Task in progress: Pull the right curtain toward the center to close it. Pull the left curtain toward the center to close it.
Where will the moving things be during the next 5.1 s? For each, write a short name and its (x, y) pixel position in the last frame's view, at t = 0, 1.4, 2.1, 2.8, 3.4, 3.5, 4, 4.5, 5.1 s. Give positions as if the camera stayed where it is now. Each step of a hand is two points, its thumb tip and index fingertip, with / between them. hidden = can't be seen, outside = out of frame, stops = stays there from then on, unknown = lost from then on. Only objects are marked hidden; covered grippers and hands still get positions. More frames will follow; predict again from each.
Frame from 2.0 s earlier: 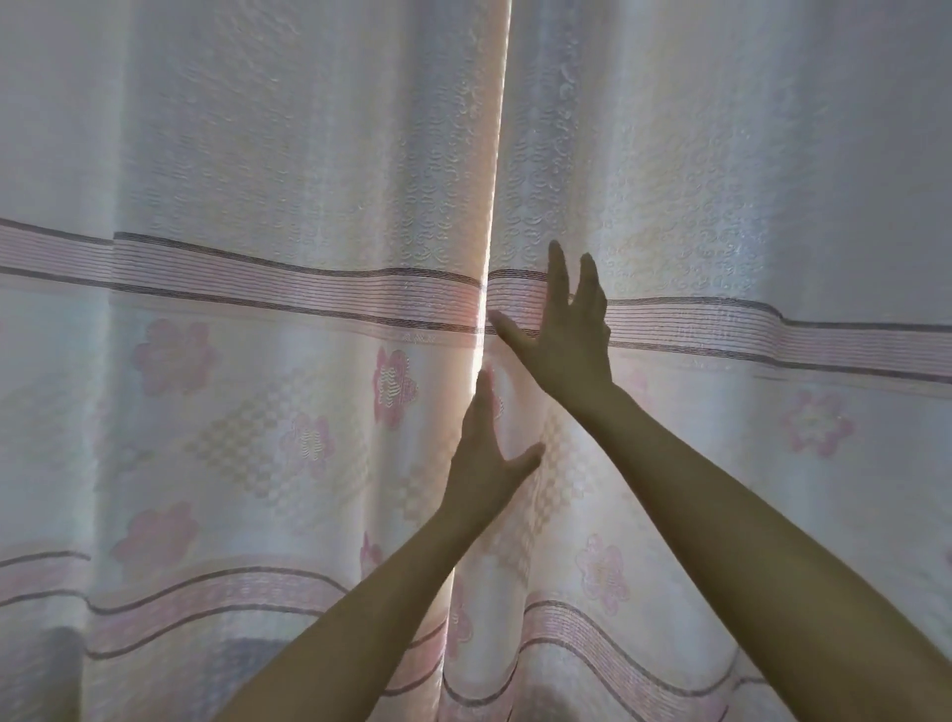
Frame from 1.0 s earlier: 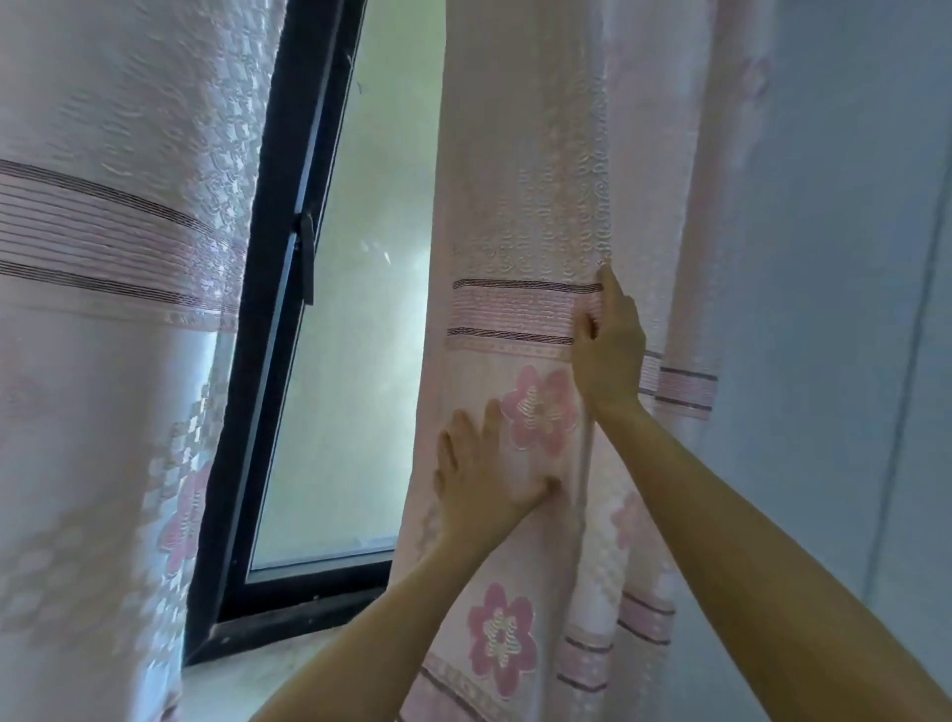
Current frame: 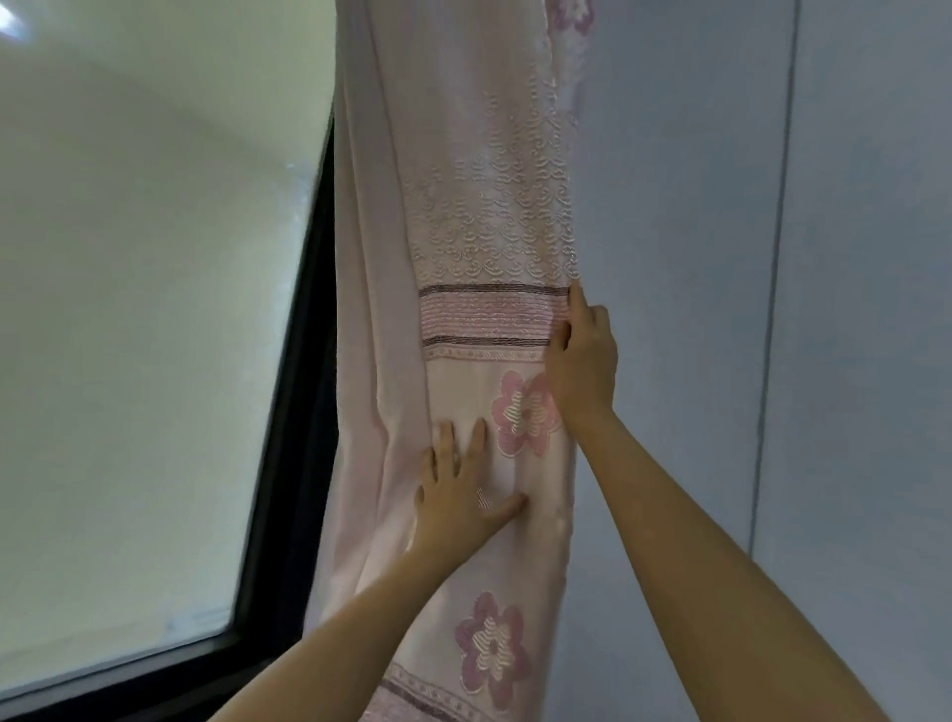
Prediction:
pink floral curtain: (454, 357) (598, 374) (584, 394) (597, 378) (606, 401) (607, 407) (621, 436) (581, 471) hidden
left hand: (526, 491)/(476, 413) (652, 468)/(636, 421) (566, 390)/(539, 360) (569, 367)/(552, 342) (556, 377)/(530, 345) (550, 385)/(520, 349) (513, 411)/(493, 389) (337, 526)/(288, 502) unknown
right hand: (562, 321)/(577, 272) (681, 367)/(680, 343) (611, 371)/(614, 347) (574, 393)/(571, 381) (560, 404)/(575, 417) (556, 402)/(574, 419) (566, 413)/(580, 391) (413, 473)/(411, 453) outside

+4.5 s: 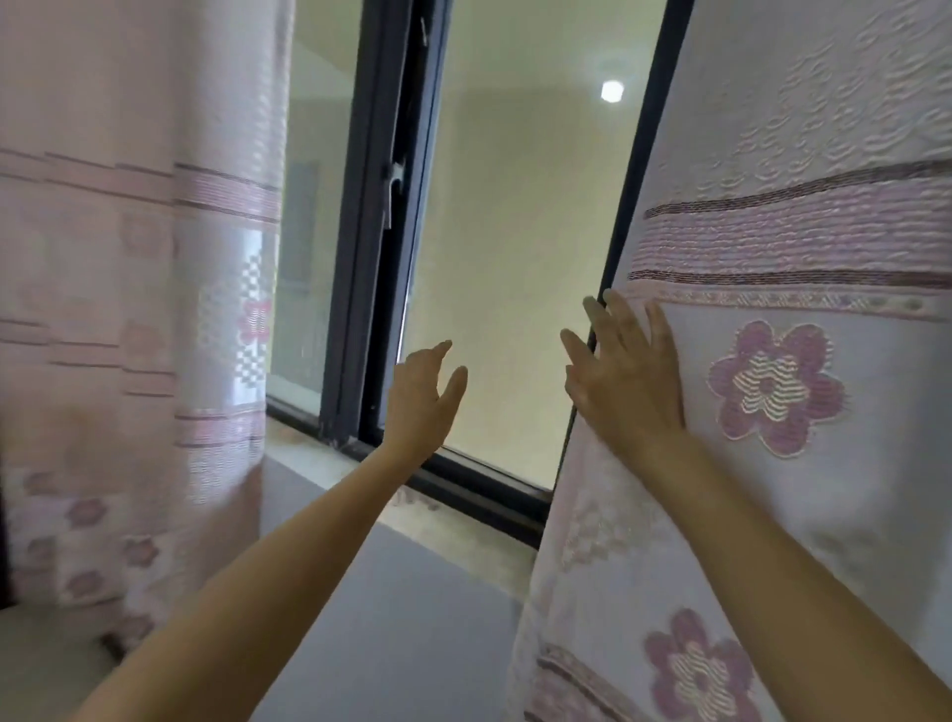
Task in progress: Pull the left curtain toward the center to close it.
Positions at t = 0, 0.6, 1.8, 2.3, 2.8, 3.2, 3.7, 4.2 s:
pink floral curtain: (141, 313) (141, 313) (128, 215) (81, 192) (51, 178) (27, 167) (0, 161) outside
left hand: (461, 366)/(447, 340) (102, 326)/(91, 315) (120, 262)/(72, 217) (86, 236)/(82, 241) (19, 216)/(9, 214) outside outside outside
right hand: (585, 362)/(580, 335) (261, 327)/(260, 296) (142, 213)/(183, 196) (111, 200)/(129, 179) (56, 180)/(74, 164) (25, 176)/(46, 161) outside/(17, 149) outside/(10, 148)

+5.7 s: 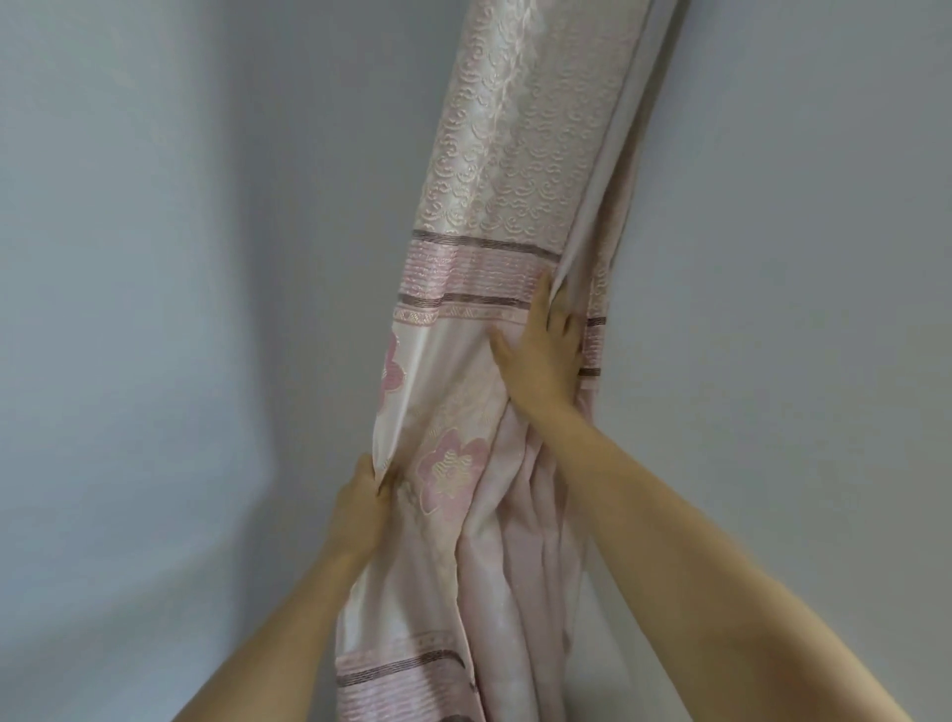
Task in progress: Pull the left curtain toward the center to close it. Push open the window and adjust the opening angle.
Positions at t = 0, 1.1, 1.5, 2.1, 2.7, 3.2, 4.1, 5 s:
pink floral curtain: (483, 357) (757, 499) outside hidden hidden hidden hidden hidden
left hand: (391, 461)/(389, 467) (653, 648)/(590, 624) outside/(723, 688) unknown
right hand: (491, 321)/(550, 268) (798, 499)/(869, 407) outside unknown

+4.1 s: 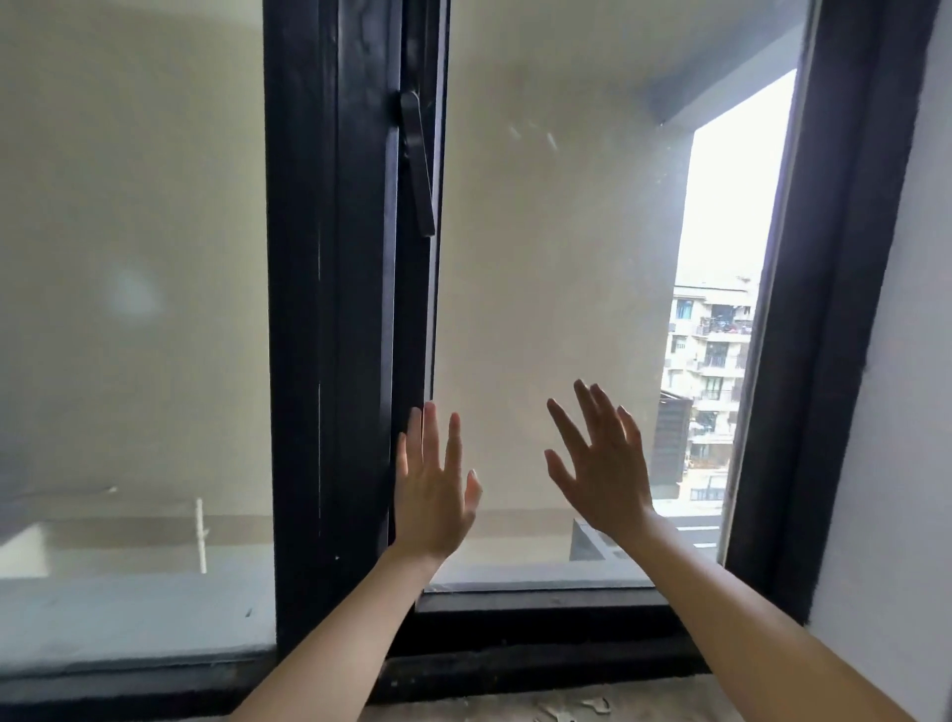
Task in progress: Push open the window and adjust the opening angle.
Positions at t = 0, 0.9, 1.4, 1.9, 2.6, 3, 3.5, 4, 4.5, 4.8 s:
black-framed casement window: (602, 290) (602, 290) (602, 290) (602, 290) (602, 290) (608, 339) (613, 361) (607, 369) (594, 364) (595, 369)
left hand: (472, 477)/(452, 408) (466, 462)/(455, 406) (472, 463)/(446, 403) (473, 463)/(445, 403) (520, 456)/(484, 409) (522, 451)/(484, 407) (527, 457)/(490, 409) (515, 457)/(483, 409) (510, 426)/(483, 383) (509, 423)/(485, 381)
right hand: (549, 431)/(553, 402) (451, 169)/(422, 152) (508, 72)/(487, 74) (537, 164)/(530, 88) (583, 404)/(586, 356) (579, 403)/(586, 353) (584, 399)/(584, 353) (576, 403)/(583, 353) (564, 384)/(567, 344) (559, 384)/(566, 343)

